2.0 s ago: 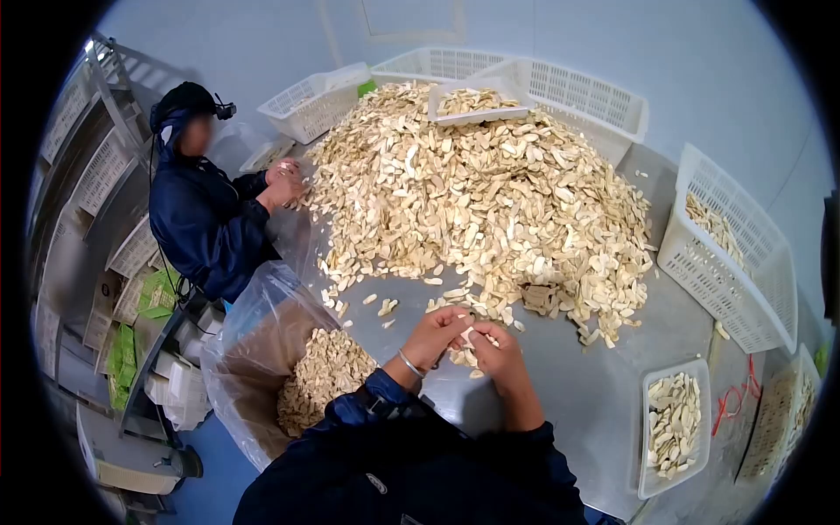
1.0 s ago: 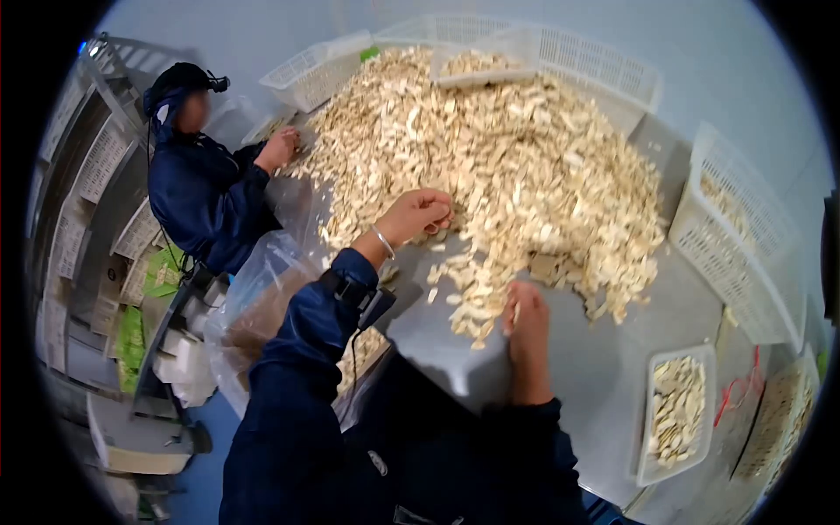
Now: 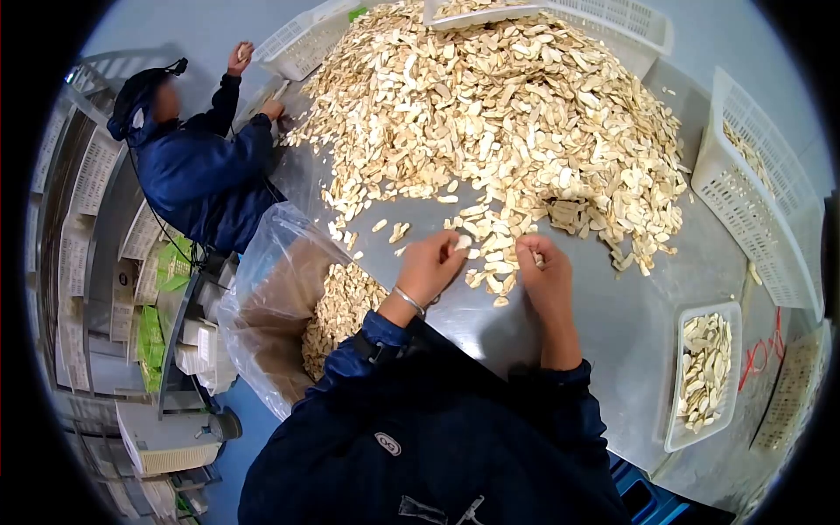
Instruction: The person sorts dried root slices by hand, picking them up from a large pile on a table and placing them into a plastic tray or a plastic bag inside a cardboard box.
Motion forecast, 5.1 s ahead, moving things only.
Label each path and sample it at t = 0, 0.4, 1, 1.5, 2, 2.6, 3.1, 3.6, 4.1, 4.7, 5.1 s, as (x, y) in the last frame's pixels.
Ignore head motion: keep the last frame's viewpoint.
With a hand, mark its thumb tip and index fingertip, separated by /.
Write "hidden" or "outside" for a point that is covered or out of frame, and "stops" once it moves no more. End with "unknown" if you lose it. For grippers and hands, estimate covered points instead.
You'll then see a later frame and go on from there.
handful of dried root slices: (537, 260) (507, 281) (515, 275) (514, 272) (532, 263) (525, 270) (530, 269) (542, 261) (528, 265) (533, 262) (541, 260)
left hand: (463, 252)/(458, 243) (438, 258)/(435, 243) (495, 276)/(495, 260) (467, 260)/(468, 256) (479, 266)/(485, 255) (504, 277)/(503, 261) (472, 266)/(473, 260) (491, 240)/(491, 231) (493, 255)/(495, 246) (471, 258)/(471, 249) (475, 264)/(476, 258)
right hand: (522, 246)/(522, 243) (491, 286)/(496, 275) (508, 273)/(509, 260) (505, 271)/(508, 257) (521, 254)/(526, 245) (516, 268)/(517, 251) (518, 266)/(525, 255) (529, 256)/(536, 245) (512, 256)/(517, 244) (517, 253)/(517, 248) (527, 251)/(528, 246)

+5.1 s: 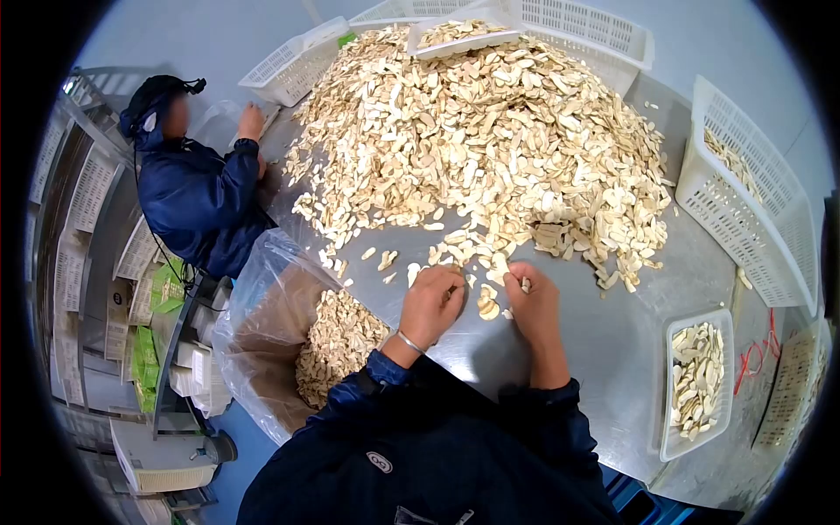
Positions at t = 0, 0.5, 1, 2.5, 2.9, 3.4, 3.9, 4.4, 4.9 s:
handful of dried root slices: (525, 283) (553, 277) (544, 279) (521, 286) (519, 286) (518, 292) (514, 297) (502, 298) (529, 283)
long pale dried root slice: hidden hidden hidden (491, 263) (488, 263) (482, 272) (483, 278) (480, 282) (484, 238)
left hand: (461, 290)/(461, 284) (465, 287)/(464, 278) (498, 288)/(500, 273) (484, 268)/(486, 254) (487, 268)/(485, 249) (481, 283)/(479, 262) (476, 280)/(478, 272) (475, 285)/(477, 276) (488, 225)/(490, 223)
right hand: (511, 276)/(512, 270) (543, 268)/(542, 261) (533, 269)/(534, 265) (504, 273)/(504, 261) (503, 275)/(507, 260) (497, 284)/(500, 271) (497, 296)/(495, 287) (493, 294)/(490, 285) (509, 272)/(510, 267)

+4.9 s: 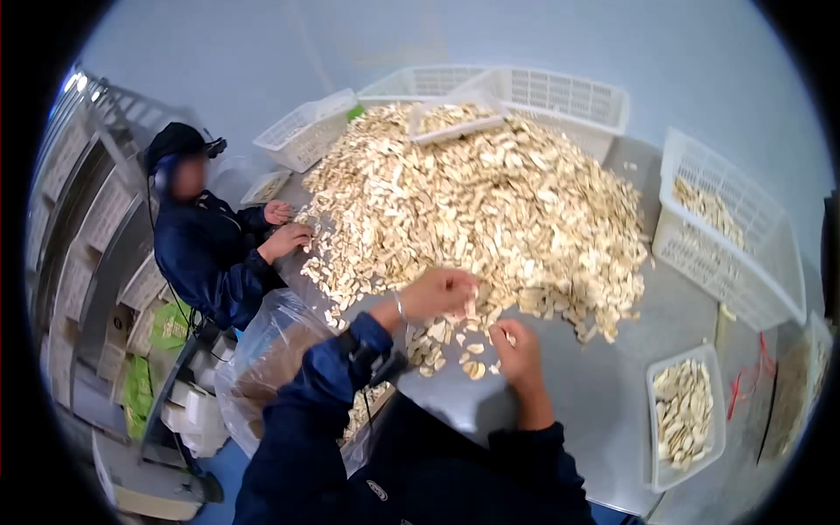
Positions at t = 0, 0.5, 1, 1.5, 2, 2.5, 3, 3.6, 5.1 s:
handful of dried root slices: (509, 339) (511, 337) (516, 338) (515, 342) (490, 343) (521, 334) hidden hidden (491, 346)
oval pale dried root slice: hidden hidden hidden hidden (463, 330) (503, 326) hidden hidden hidden
small cluster of dried root slices: (428, 346) (428, 346) (428, 346) (428, 346) (428, 346) (428, 346) (428, 346) (416, 344) (327, 321)
left hand: (473, 290)/(475, 289) (459, 256)/(459, 253) (441, 303)/(442, 296) (434, 308)/(437, 301) (458, 327)/(463, 315) (437, 327)/(440, 320) (506, 387)/(510, 374) (426, 332)/(421, 321) (368, 320)/(367, 313)
right hand: (491, 330)/(493, 326) (514, 323)/(510, 327) (519, 318)/(516, 313) (515, 319)/(511, 317) (473, 335)/(470, 330) (504, 326)/(504, 319) (538, 314)/(535, 309) (526, 316)/(521, 312) (500, 322)/(483, 327)

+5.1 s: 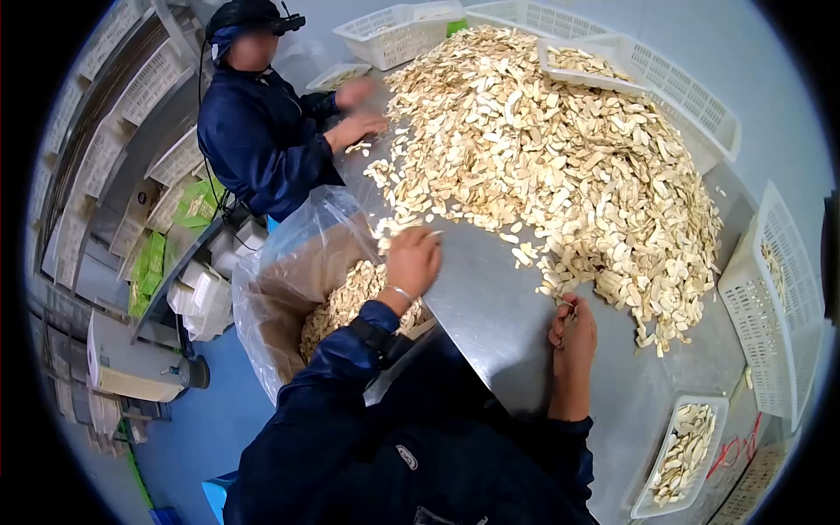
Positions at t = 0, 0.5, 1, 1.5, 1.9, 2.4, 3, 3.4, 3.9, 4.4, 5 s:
handful of dried root slices: (567, 322) (561, 323) (564, 323) (552, 330) (541, 345) (569, 325) (550, 330) (558, 329) (570, 324) (579, 331) (601, 328)
oval pale dried root slice: hidden hidden hidden hidden hidden hidden hidden hidden (534, 333) (573, 311) hidden
left hand: (437, 248)/(438, 240) (452, 216)/(443, 189) (521, 265)/(528, 245) (505, 275)/(505, 271) (508, 294)/(507, 287) (506, 284)/(508, 276) (514, 297)/(517, 285) (496, 274)/(498, 272) (527, 338)/(533, 331) (564, 304)/(563, 297) (561, 317)/(570, 309)
right hand: (585, 300)/(566, 298) (577, 299)/(561, 297) (579, 298)/(563, 298) (563, 301)/(550, 297) (536, 323)/(526, 317) (580, 300)/(570, 298) (556, 304)/(546, 304) (559, 304)/(553, 304) (571, 304)/(565, 304) (596, 302)/(580, 300) (615, 303)/(610, 294)

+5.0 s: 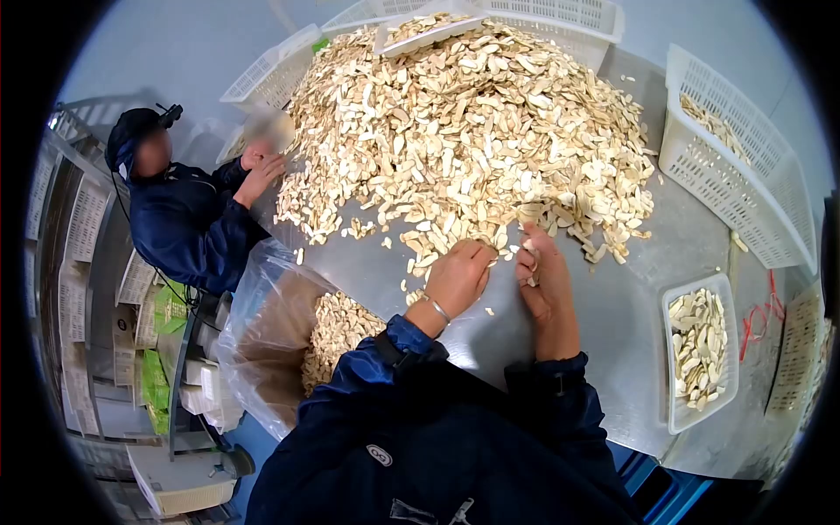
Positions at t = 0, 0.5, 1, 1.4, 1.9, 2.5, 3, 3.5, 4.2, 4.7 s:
handful of dried root slices: (530, 262) (518, 264) (514, 268) (510, 275) (508, 276) (508, 276) (507, 272) (508, 274) (494, 272) (497, 272)
left hand: (486, 269)/(491, 258) (450, 221)/(449, 215) (449, 262)/(449, 252) (458, 243)/(464, 235) (470, 244)/(464, 244) (411, 151)/(409, 137) (449, 229)/(439, 218) (458, 237)/(453, 227) (479, 272)/(482, 268) (410, 260)/(412, 253)
right hand: (531, 232)/(525, 226) (524, 233)/(507, 238) (514, 241)/(503, 243) (505, 246)/(498, 245) (505, 244)/(496, 243) (505, 246)/(499, 249) (506, 245)/(504, 252) (504, 244)/(499, 246) (489, 250)/(486, 247) (498, 243)/(490, 244)

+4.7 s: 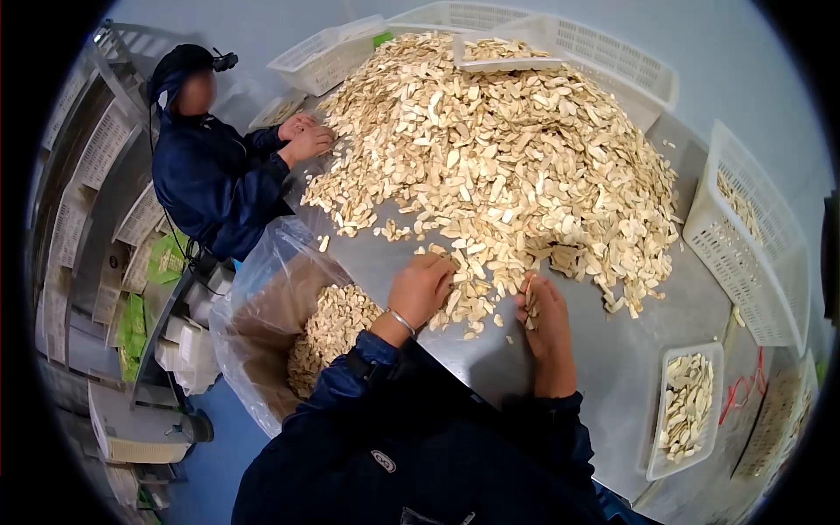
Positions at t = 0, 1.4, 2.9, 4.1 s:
left hand: (448, 276)/(452, 269) (453, 290)/(454, 280) (469, 291)/(477, 280) (515, 283)/(506, 270)
right hand: (536, 278)/(528, 277) (513, 284)/(509, 285) (521, 287)/(515, 281) (535, 274)/(522, 278)

